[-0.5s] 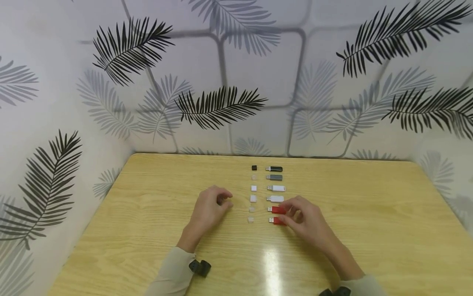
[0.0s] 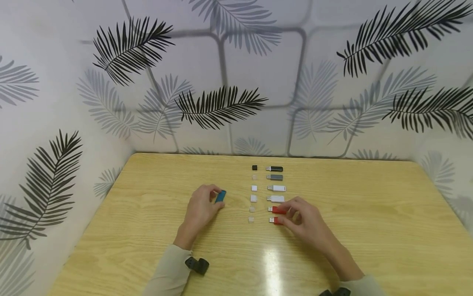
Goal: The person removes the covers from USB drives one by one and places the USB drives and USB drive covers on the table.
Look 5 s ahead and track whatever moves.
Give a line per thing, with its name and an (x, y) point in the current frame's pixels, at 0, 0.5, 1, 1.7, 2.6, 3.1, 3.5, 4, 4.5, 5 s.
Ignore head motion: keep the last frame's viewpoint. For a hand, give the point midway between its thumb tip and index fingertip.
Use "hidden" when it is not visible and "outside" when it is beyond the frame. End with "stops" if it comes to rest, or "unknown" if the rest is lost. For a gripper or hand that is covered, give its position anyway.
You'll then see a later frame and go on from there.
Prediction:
blue USB drive: (221, 197) (225, 198) (232, 202) (250, 210) (261, 214) (263, 210) (265, 212) (268, 213) stops
blue USB drive cap: hidden hidden hidden (240, 209) (251, 213) (253, 209) (255, 210) (258, 212) stops
left hand: (226, 194) (226, 197) (231, 199) (249, 206) (257, 210) (257, 205) (258, 206) (259, 209) (260, 210) (261, 212)
right hand: (275, 210) (270, 211) (265, 208) (263, 208) (264, 210) (267, 207) (268, 209) (269, 210) stops

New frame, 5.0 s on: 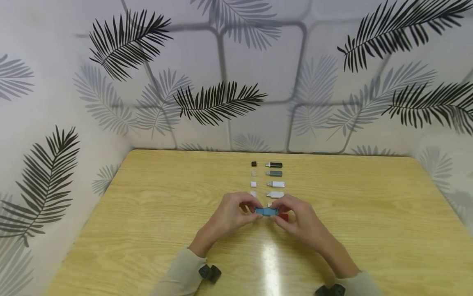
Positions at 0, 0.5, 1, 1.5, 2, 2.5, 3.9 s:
blue USB drive: (270, 212) (269, 213) (290, 204) (284, 210) (280, 215) (279, 223) (279, 227)
blue USB drive cap: (259, 211) (259, 212) (243, 199) (247, 207) (250, 214) (249, 223) (250, 226)
left hand: (261, 208) (261, 209) (246, 196) (249, 204) (253, 210) (250, 218) (252, 221)
right hand: (270, 209) (270, 210) (291, 203) (284, 208) (281, 213) (280, 219) (282, 224)

